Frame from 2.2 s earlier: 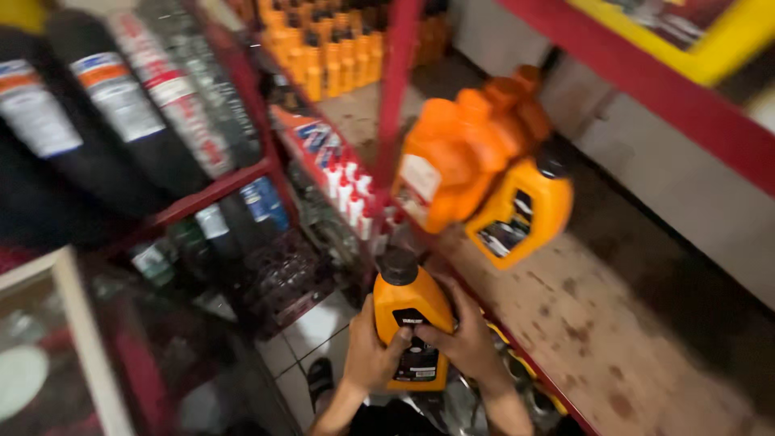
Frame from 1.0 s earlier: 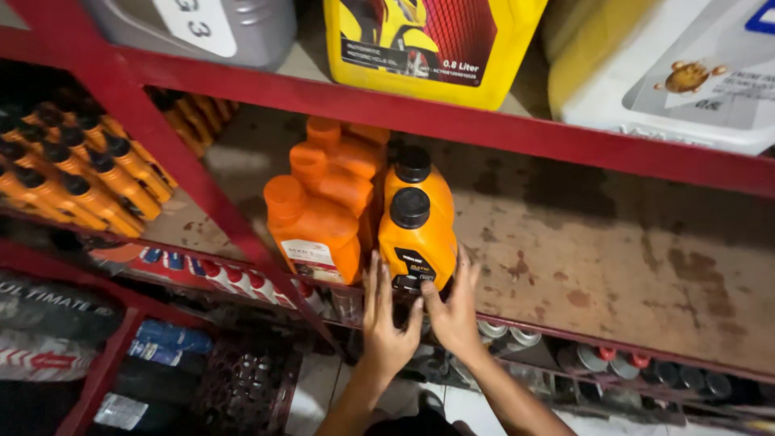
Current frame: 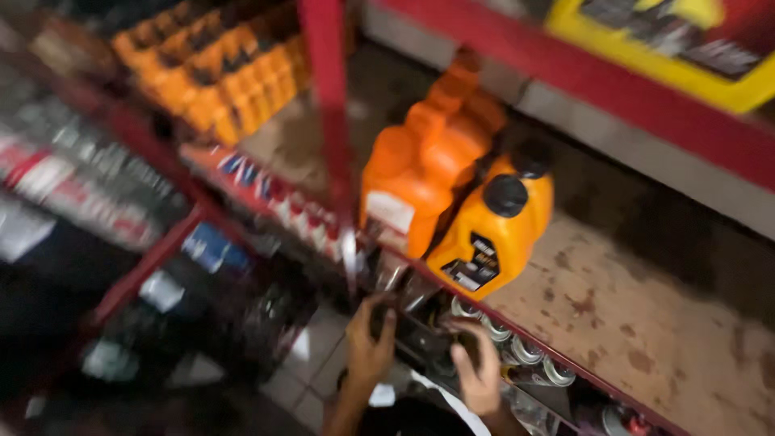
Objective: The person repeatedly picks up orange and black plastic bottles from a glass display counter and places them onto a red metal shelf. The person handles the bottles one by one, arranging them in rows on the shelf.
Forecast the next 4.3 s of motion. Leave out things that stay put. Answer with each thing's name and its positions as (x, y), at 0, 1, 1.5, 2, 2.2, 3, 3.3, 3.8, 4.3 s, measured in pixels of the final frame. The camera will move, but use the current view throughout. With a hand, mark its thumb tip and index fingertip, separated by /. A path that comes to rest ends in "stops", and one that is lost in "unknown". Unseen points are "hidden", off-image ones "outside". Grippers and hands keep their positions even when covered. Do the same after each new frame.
black oil bottle with red cap and white label: hidden outside outside outside outside outside outside (383, 379) (573, 329)
left hand: (391, 312)/(388, 297) outside outside outside outside outside outside outside/(341, 400) (563, 378)/(536, 302)
right hand: (455, 343)/(456, 323) outside outside outside outside outside outside (395, 389)/(374, 338) (578, 394)/(585, 363)

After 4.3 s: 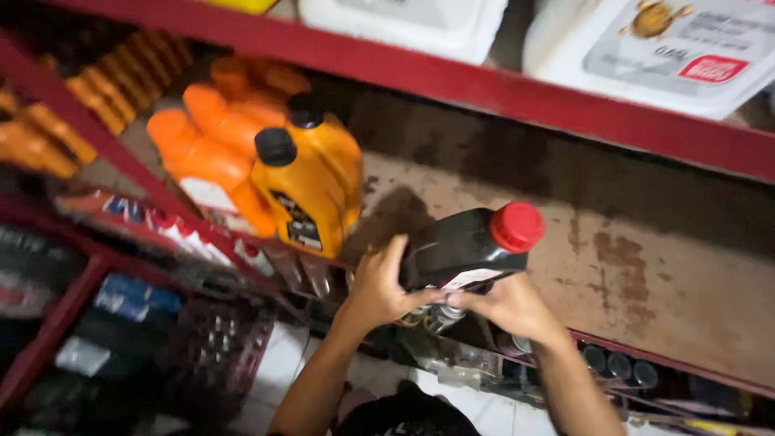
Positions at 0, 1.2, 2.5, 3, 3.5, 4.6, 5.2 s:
black oil bottle with red cap and white label: (466, 252) (455, 109) hidden hidden hidden hidden hidden
black oil bottle with red cap and white label: outside outside outside outside outside outside (463, 349)
left hand: (440, 291)/(408, 234) (442, 239)/(433, 215) outside outside outside outside (447, 372)/(416, 307)
right hand: (454, 301)/(454, 273) (460, 102)/(466, 87) outside unknown

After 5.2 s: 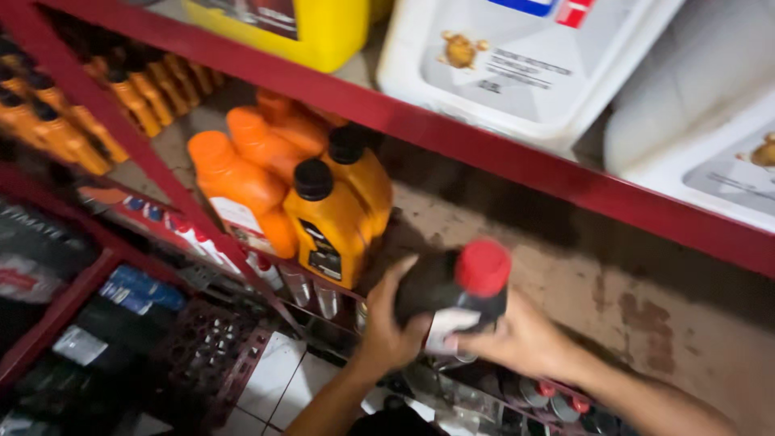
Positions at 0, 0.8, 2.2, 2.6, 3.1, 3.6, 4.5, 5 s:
black oil bottle with red cap and white label: (448, 300) (462, 210) (449, 216) stops
left hand: (431, 311)/(411, 258) (477, 238)/(419, 192) (461, 290)/(410, 231) (268, 419)/(236, 394) outside outside outside outside
right hand: (456, 345)/(451, 295) (506, 181)/(529, 151) (486, 295)/(452, 289) outside/(255, 430) outside unknown

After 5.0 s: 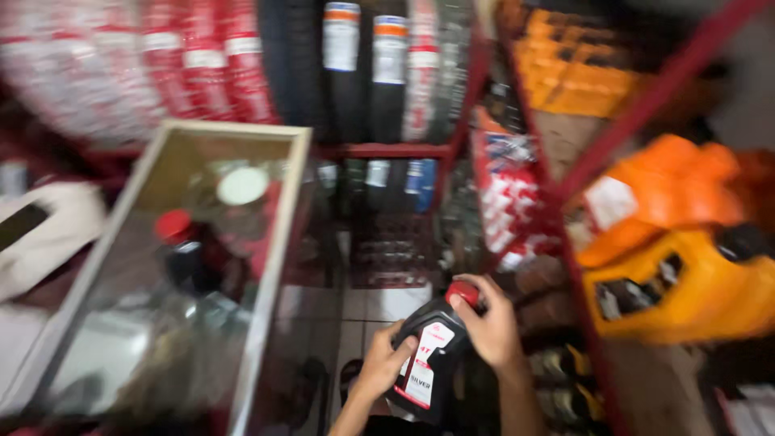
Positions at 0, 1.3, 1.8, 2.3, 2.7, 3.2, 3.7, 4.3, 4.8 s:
black oil bottle with red cap and white label: outside outside outside outside outside outside (739, 418) stops
black oil bottle with red cap and white label: (432, 354) outside outside outside outside outside outside (607, 394) (607, 394)
left hand: (416, 341)/(417, 334) (717, 415)/(730, 392) (730, 403)/(732, 372) (740, 397)/(744, 374) (725, 380)/(751, 371) (734, 386)/(756, 379) (720, 377)/(733, 376) (512, 372)/(523, 361) (350, 331)/(351, 319)
right hand: (452, 302)/(459, 284) outside outside outside outside outside outside (518, 420)/(521, 410) (415, 320)/(410, 311)

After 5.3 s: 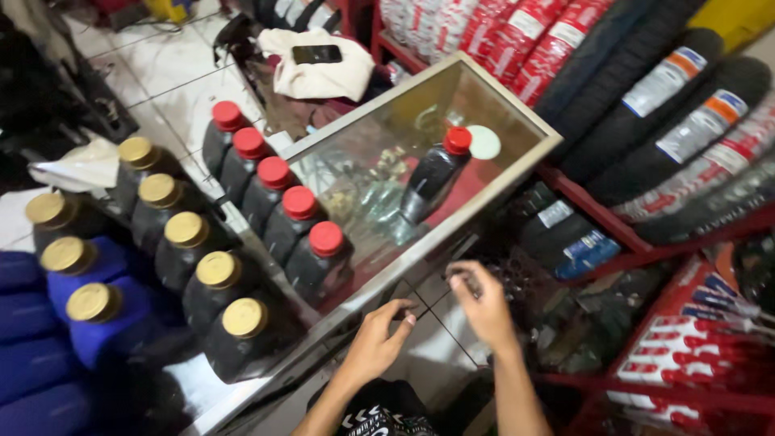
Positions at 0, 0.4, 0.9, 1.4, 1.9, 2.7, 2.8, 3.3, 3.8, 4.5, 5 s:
black oil bottle with red cap and red label: (432, 178) (407, 161) (451, 189) (537, 419) outside outside hidden hidden hidden outside outside
left hand: (413, 316)/(411, 302) (382, 290)/(383, 278) (388, 299)/(388, 286) (461, 424)/(481, 374) outside outside outside outside outside outside (447, 430)/(450, 404)
right hand: (451, 282)/(449, 272) (397, 205)/(439, 164) (434, 228)/(474, 201) (450, 416)/(526, 432) outside outside outside outside outside outside outside

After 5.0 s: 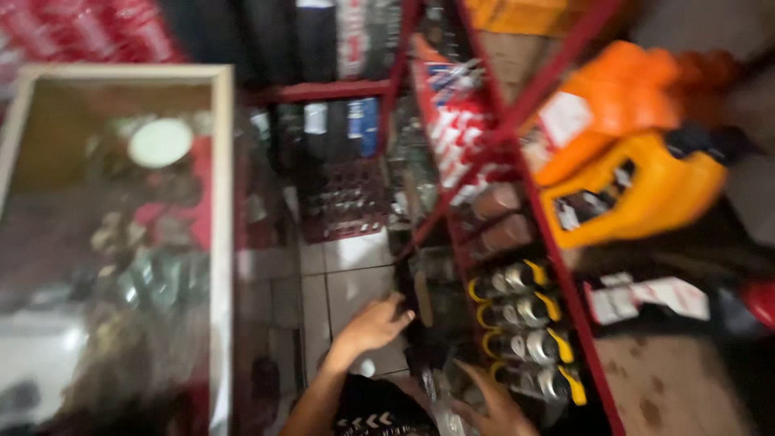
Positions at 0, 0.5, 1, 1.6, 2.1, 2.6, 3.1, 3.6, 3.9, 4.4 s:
black oil bottle with red cap and red label: hidden (143, 338) (107, 293) (235, 279) (340, 289) (469, 337) (516, 401) (507, 342) (519, 348) (540, 357)
left hand: (413, 314)/(401, 297) (313, 309)/(306, 294) (217, 314)/(135, 341) (231, 322)/(181, 309) (317, 316)/(301, 287) (441, 364)/(439, 307) (504, 422)/(533, 365) (492, 359)/(521, 318) (508, 356)/(535, 308) (535, 365)/(560, 321)
right hand: (453, 404)/(458, 356) (304, 310)/(285, 286) (142, 315)/(89, 254) (227, 281)/(206, 232) (370, 271)/(363, 240) (479, 365)/(513, 308) (697, 427)/(736, 421) outside outside outside

